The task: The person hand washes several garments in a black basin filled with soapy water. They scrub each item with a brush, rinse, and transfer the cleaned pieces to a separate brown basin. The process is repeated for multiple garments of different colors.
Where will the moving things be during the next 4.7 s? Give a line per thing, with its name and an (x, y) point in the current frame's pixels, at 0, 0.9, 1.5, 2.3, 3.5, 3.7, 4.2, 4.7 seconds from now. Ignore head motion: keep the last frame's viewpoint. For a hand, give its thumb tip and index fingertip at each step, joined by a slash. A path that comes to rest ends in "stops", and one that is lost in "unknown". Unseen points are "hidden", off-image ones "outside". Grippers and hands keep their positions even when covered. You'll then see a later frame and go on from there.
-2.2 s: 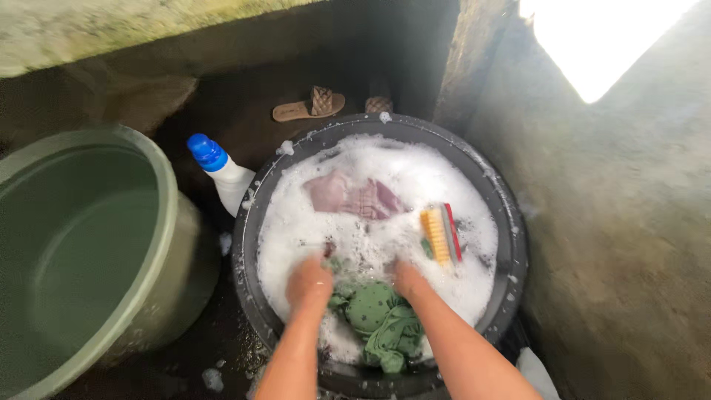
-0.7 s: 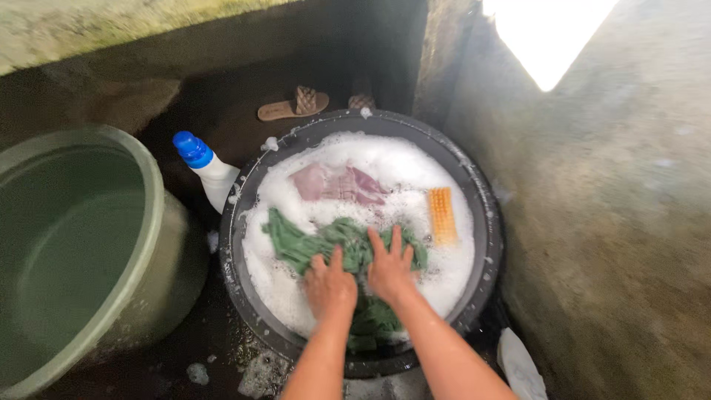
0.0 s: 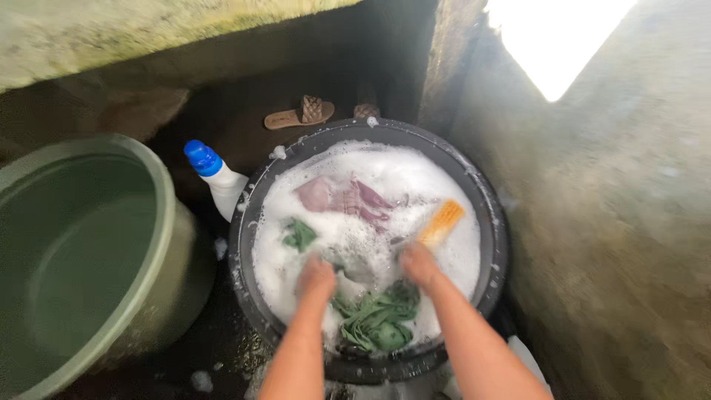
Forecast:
green garment: (372, 311) (383, 286) (387, 300) (352, 300) (364, 288) (365, 298) (387, 313) (387, 317)
left hand: (324, 265)/(316, 258) (318, 260)/(345, 279) (327, 249)/(352, 261) (339, 239)/(341, 254) (343, 246)/(358, 255) (316, 242)/(330, 257) (307, 246)/(349, 266) (309, 256)/(322, 248)
right hand: (398, 252)/(397, 249) (318, 290)/(321, 285) (334, 282)/(335, 277) (376, 237)/(378, 238) (367, 244)/(356, 231) (305, 306)/(311, 293) (327, 296)/(315, 271) (307, 298)/(319, 281)

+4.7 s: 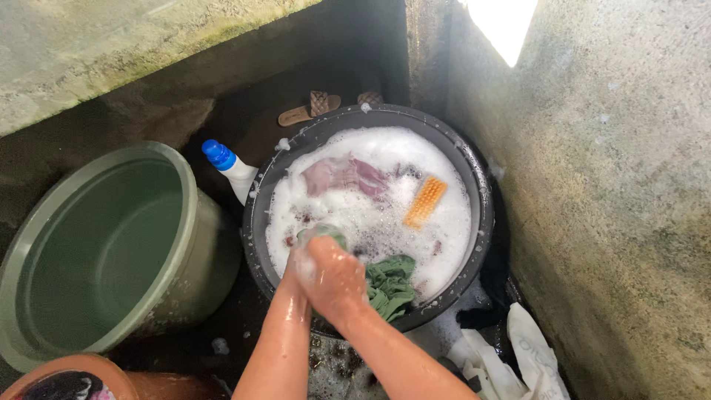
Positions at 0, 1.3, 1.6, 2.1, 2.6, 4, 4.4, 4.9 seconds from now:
green garment: (383, 283) (374, 260) (394, 299) (370, 246) (393, 253) (331, 198) (377, 229) (355, 275)
left hand: (314, 234)/(327, 227) (320, 262)/(327, 241) (337, 261)/(338, 263) (323, 208)/(324, 200) (325, 222)/(326, 217) (255, 144)/(260, 139) (312, 208)/(323, 222) (353, 232)/(349, 235)
right hand: (305, 264)/(315, 249) (334, 266)/(365, 240) (352, 265)/(371, 261) (393, 194)/(390, 189) (443, 200)/(447, 180) (395, 124)/(399, 114) (337, 193)/(346, 186) (360, 218)/(365, 220)

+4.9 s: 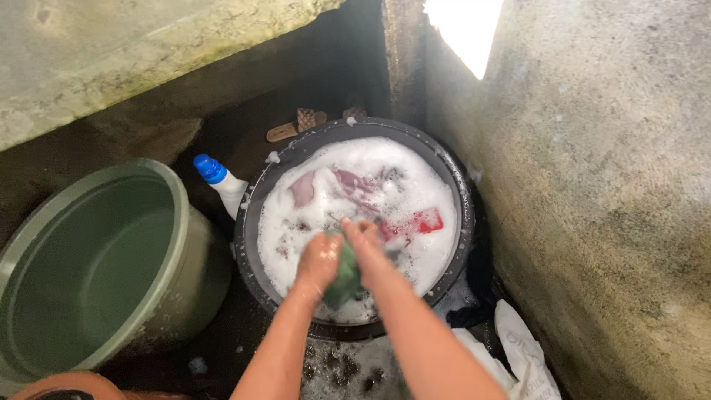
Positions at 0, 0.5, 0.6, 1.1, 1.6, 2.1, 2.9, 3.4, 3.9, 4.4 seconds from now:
green garment: (343, 278) (332, 272) (344, 271) (355, 283) (342, 241) (351, 267) (350, 211) (352, 269) (355, 240) (379, 205)
left hand: (340, 237)/(337, 241) (325, 221)/(333, 222) (331, 219)/(331, 224) (304, 225)/(323, 233) (293, 166)/(298, 186) (337, 276)/(331, 258) (297, 181)/(297, 175) (303, 194)/(299, 189) (361, 265)/(338, 224) (345, 215)/(350, 199)
right hand: (346, 223)/(352, 225) (341, 215)/(339, 222) (337, 214)/(334, 210) (290, 264)/(296, 263) (341, 211)/(340, 194) (368, 270)/(360, 252) (374, 166)/(371, 149) (359, 259)/(345, 244) (344, 188)/(347, 177) (409, 170)/(419, 154)

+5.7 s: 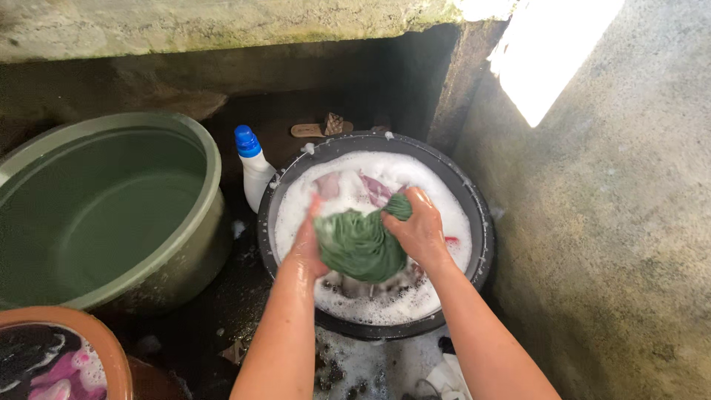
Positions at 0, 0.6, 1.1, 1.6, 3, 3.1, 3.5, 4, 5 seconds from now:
green garment: (361, 242) (341, 247) (379, 233) (390, 245) hidden hidden hidden hidden hidden
mauve garment: (364, 189) (364, 189) (364, 189) (364, 189) (364, 189) (364, 189) (380, 207) (347, 237) (366, 282)
red scrub brush with yellow bristles: (450, 240) (450, 240) (450, 240) (450, 240) (450, 240) (450, 240) (450, 240) (450, 240) (420, 227)
left hand: (319, 201)/(360, 215) (325, 220)/(354, 223) (356, 203)/(368, 202) (384, 217)/(388, 219) (175, 270)/(161, 245) (273, 236)/(263, 217) (362, 214)/(349, 182) (334, 258)/(329, 254) (345, 247)/(341, 246)
right hand: (382, 214)/(398, 203) (351, 260)/(349, 232) (407, 219)/(408, 213) (396, 219)/(385, 222) (312, 221)/(313, 206) (370, 201)/(380, 187) (404, 212)/(417, 198) (371, 299)/(357, 288) (414, 236)/(438, 228)

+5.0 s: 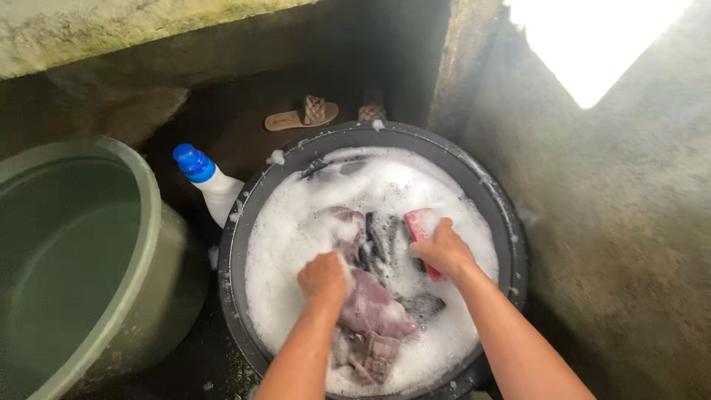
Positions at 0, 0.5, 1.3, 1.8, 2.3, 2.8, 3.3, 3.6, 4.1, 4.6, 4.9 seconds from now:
mauve garment: (367, 306) (329, 249) (386, 261) (385, 259) (374, 261) (370, 247) (385, 250) (378, 256) (373, 255) (394, 240) (381, 253)
red scrub brush with yellow bristles: (423, 241) (429, 258) (496, 226) (480, 250) (476, 209) (470, 243) (515, 204) (448, 266) (478, 245) (359, 281) (472, 181)
left hand: (338, 270)/(334, 266) (296, 180)/(311, 188) (327, 235)/(317, 235) (336, 280)/(337, 279) (306, 249)/(296, 244) (330, 254)/(329, 257) (313, 283)/(298, 268) (334, 287)/(325, 276) (284, 189)/(293, 199) (291, 291)/(283, 281) (307, 282)/(304, 283)
right hand: (417, 251)/(446, 234) (427, 244)/(416, 230) (479, 216)/(474, 197) (460, 242)/(459, 224) (459, 203)/(459, 183) (452, 245)/(449, 225) (490, 211)/(534, 203) (432, 266)/(435, 246) (465, 241)/(481, 219) (359, 288)/(375, 270) (447, 184)/(483, 176)

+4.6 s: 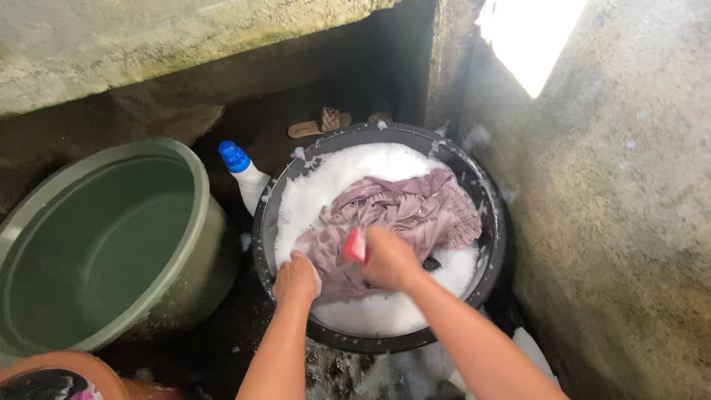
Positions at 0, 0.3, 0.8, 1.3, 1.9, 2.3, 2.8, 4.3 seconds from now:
mauve garment: (389, 222) (377, 231) (378, 233) (356, 224) (336, 267) (350, 256) (353, 251) (330, 264)
red scrub brush with yellow bristles: (355, 247) (446, 163) (433, 188) (420, 200) (377, 218) (226, 314) (222, 322) (347, 287)
left hand: (302, 267)/(295, 261) (314, 258)/(313, 261) (346, 243)/(333, 235) (292, 225)/(287, 215) (261, 273)/(247, 266) (240, 282)/(263, 281) (233, 284)/(266, 275) (265, 284)/(254, 273)
right hand: (357, 259)/(371, 244) (428, 168)/(458, 160) (424, 202)/(453, 176) (413, 198)/(409, 177) (369, 230)/(388, 203) (253, 314)/(240, 285) (257, 309)/(252, 285) (321, 281)/(331, 252)

